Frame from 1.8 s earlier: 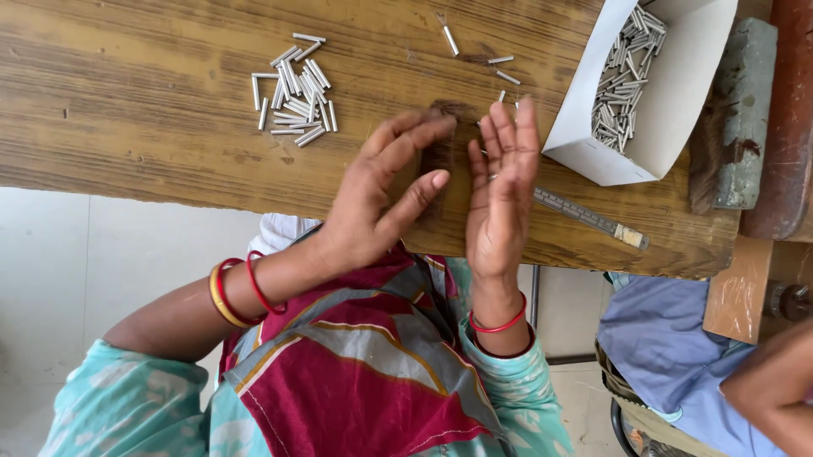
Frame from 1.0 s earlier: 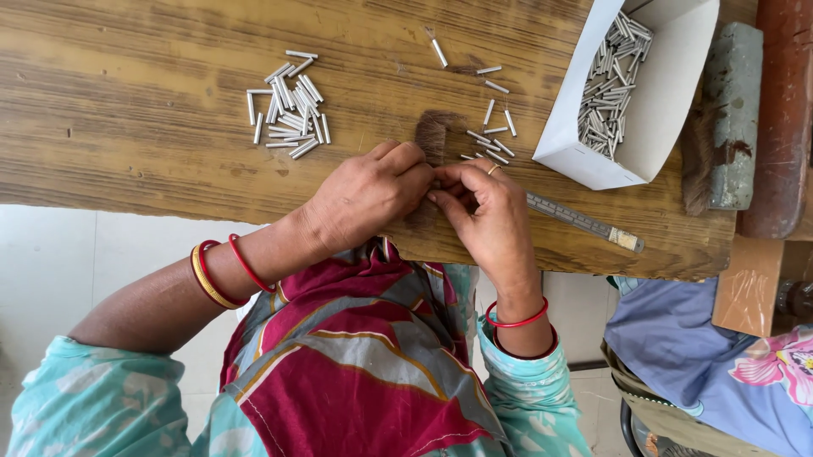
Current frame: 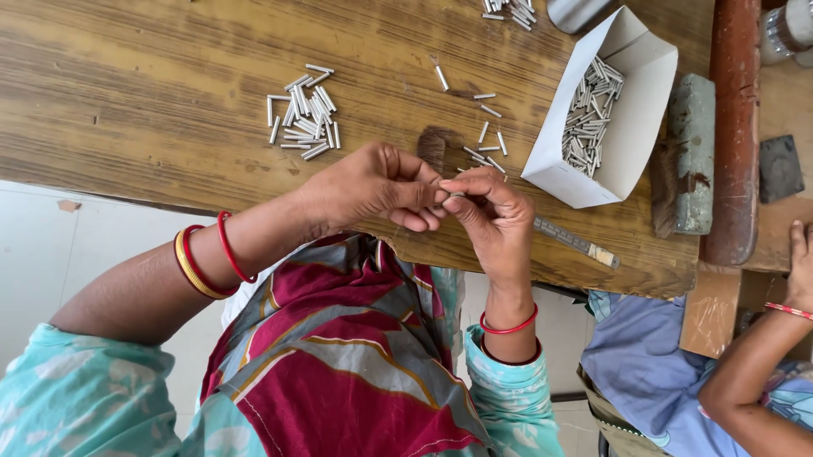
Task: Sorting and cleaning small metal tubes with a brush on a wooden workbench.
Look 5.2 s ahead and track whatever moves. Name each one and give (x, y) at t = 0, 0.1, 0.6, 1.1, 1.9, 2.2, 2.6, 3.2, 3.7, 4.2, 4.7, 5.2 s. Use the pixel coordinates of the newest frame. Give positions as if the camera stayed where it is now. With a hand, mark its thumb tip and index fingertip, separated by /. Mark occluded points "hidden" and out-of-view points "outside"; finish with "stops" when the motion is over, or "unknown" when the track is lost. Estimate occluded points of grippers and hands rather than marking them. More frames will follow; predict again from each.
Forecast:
small silver metal tube: hidden hidden hidden hidden (394, 89) (453, 182) (446, 180) (448, 182) (448, 179) (449, 176) (437, 184) (463, 184)
tuft of brown bristles: (443, 190) (449, 186) (448, 183) (454, 191) (468, 186) (471, 182) (473, 182) (464, 178) (458, 185) (460, 171) (446, 178) (456, 180)
left hand: (437, 190)/(444, 201) (432, 187)/(443, 197) (432, 181)/(443, 191) (430, 184)/(436, 195) (391, 97)/(398, 73) (438, 180)/(451, 185) (438, 190)/(457, 152) (429, 199)/(458, 135) (415, 207)/(463, 147) (437, 191)/(450, 126) (431, 184)/(441, 166) (443, 182)/(450, 172)
right hand: (443, 203)/(444, 185) (449, 193)/(451, 185) (451, 187)/(452, 185) (442, 199)/(448, 173) (473, 185)/(472, 178) (472, 185)/(473, 179) (475, 179)/(474, 179) (465, 177)/(462, 176) (448, 188)/(451, 181) (457, 182)/(463, 150) (450, 190)/(459, 176) (456, 188)/(477, 177)

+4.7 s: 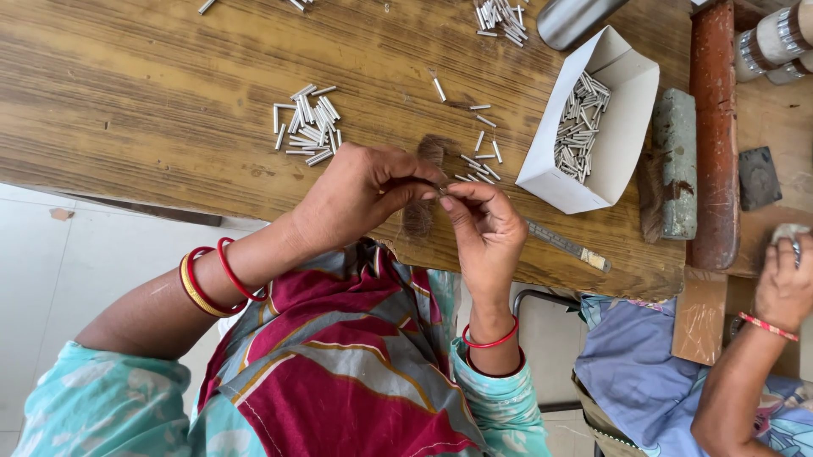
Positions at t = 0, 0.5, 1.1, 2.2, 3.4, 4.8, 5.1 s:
small silver metal tube: (433, 194) (458, 194) hidden hidden hidden hidden hidden
tuft of brown bristles: hidden hidden hidden hidden (442, 210) (447, 210) (456, 202)
left hand: (427, 193)/(437, 177) (438, 192)/(445, 182) (432, 235)/(437, 170) (409, 237)/(413, 226) (425, 211)/(429, 215) (428, 205)/(433, 215) (347, 115)/(348, 112)
right hand: (445, 201)/(454, 187) (450, 199)/(471, 188) (497, 193)/(503, 165) (428, 235)/(433, 214) (438, 222)/(449, 185) (436, 212)/(440, 201) (452, 203)/(452, 199)

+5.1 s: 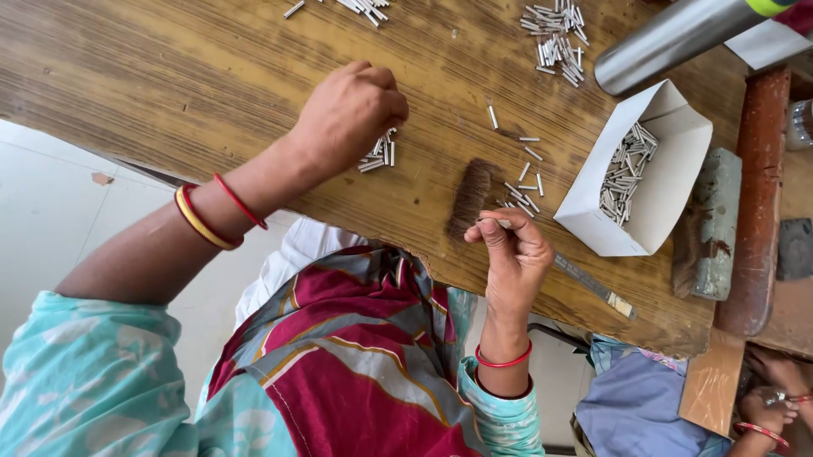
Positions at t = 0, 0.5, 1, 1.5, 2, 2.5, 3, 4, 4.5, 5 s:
small silver metal tube: hidden hidden (484, 221) (486, 214) (484, 214) (483, 213) (483, 212) (483, 216) (501, 193) hidden
left hand: (396, 123)/(397, 120) (396, 92)/(394, 87) (474, 210)/(483, 218) (469, 222)/(506, 181) (473, 228)/(504, 175) (447, 231)/(503, 184) (456, 229)/(507, 180) (470, 212)/(477, 202) (467, 203)/(499, 166) (443, 175)/(462, 139)
right hand: (487, 223)/(487, 219) (502, 225)/(497, 218) (499, 222)/(503, 216) (502, 210)/(495, 214) (495, 214)/(492, 208) (480, 220)/(484, 213) (494, 215)/(494, 208) (485, 221)/(509, 214) (509, 199)/(529, 188) (565, 221)/(540, 161)

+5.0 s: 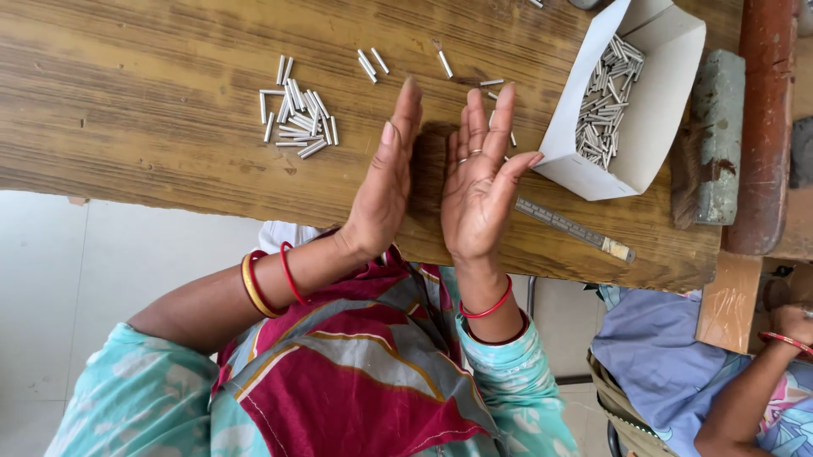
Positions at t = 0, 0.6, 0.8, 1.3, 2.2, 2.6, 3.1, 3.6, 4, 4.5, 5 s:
small silver metal tube: (380, 60) (380, 60) (380, 60) (380, 60) (380, 60) (380, 60) (380, 60) (408, 110) (429, 147) (442, 167) (441, 173)
tuft of brown bristles: hidden hidden hidden hidden (454, 169) (451, 165) (455, 173) (471, 171) (486, 161) (466, 164) (464, 162)
left hand: (390, 131)/(412, 83) (408, 193)/(423, 180) (407, 193)/(413, 185) (420, 201)/(424, 180) (433, 168)/(442, 176) (431, 160)/(442, 170) (430, 165)/(437, 172) (384, 43)/(383, 48) (435, 131)/(450, 126) (435, 162)/(444, 168) (435, 182)/(455, 121)
right hand: (539, 158)/(507, 92) (437, 192)/(440, 166) (436, 194)/(439, 168) (438, 192)/(439, 175) (448, 175)/(452, 167) (454, 169)/(453, 162) (442, 181)/(446, 158) (467, 170)/(465, 164) (487, 163)/(484, 154) (454, 163)/(455, 158) (463, 163)/(458, 160)

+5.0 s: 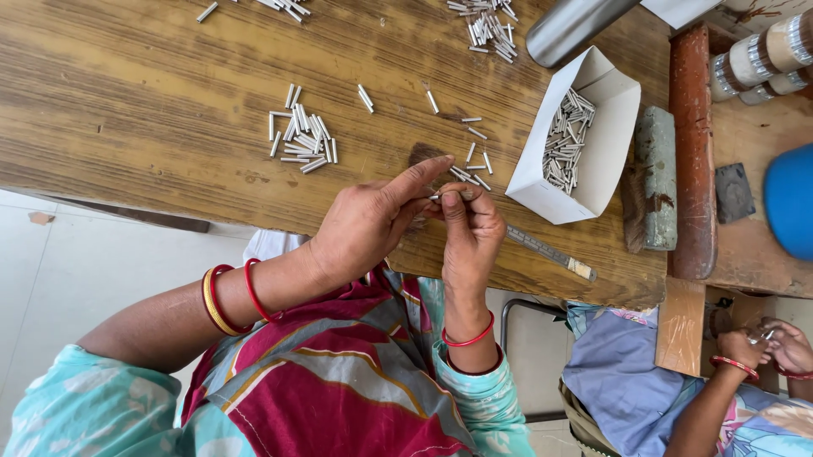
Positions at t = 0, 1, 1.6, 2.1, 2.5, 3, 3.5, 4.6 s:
small silver metal tube: (434, 197) (432, 195) (431, 199) (443, 201) (463, 174) hidden hidden hidden
tuft of brown bristles: (450, 194) (445, 194) (433, 190) hidden hidden hidden hidden hidden
left hand: (425, 209)/(445, 157) (410, 215)/(448, 156) (414, 190)/(447, 148) (423, 197)/(453, 167) (409, 205)/(447, 143) (399, 169)/(412, 128) (407, 209)/(421, 196) (409, 220)/(420, 196)
right hand: (449, 194)/(444, 192) (444, 203)/(456, 169) (445, 201)/(444, 188) (443, 201)/(467, 191) (457, 188)/(480, 180) (517, 194)/(495, 136) (434, 208)/(435, 189) (427, 212)/(431, 200)

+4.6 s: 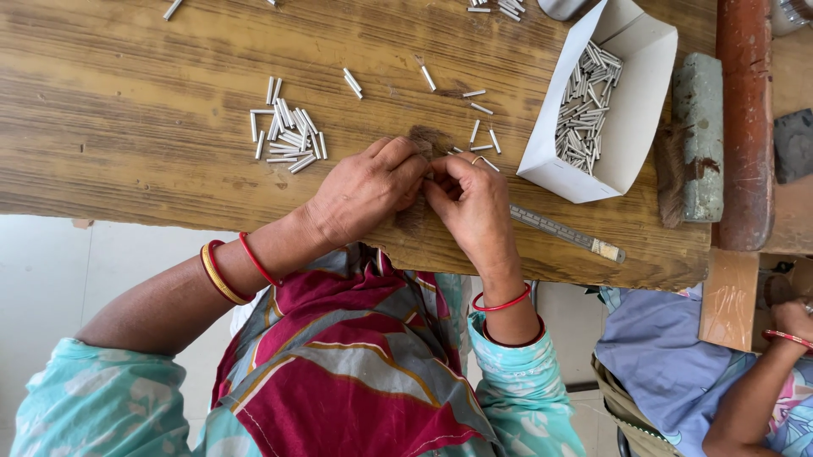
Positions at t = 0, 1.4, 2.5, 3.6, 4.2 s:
left hand: (410, 196)/(420, 169) (410, 167)/(420, 171) (402, 156)/(405, 103) (402, 200)/(407, 194) (409, 210)/(422, 184)
right hand: (430, 185)/(433, 171) (483, 168)/(485, 148) (527, 161)/(490, 99) (426, 199)/(426, 173) (427, 198)/(430, 185)

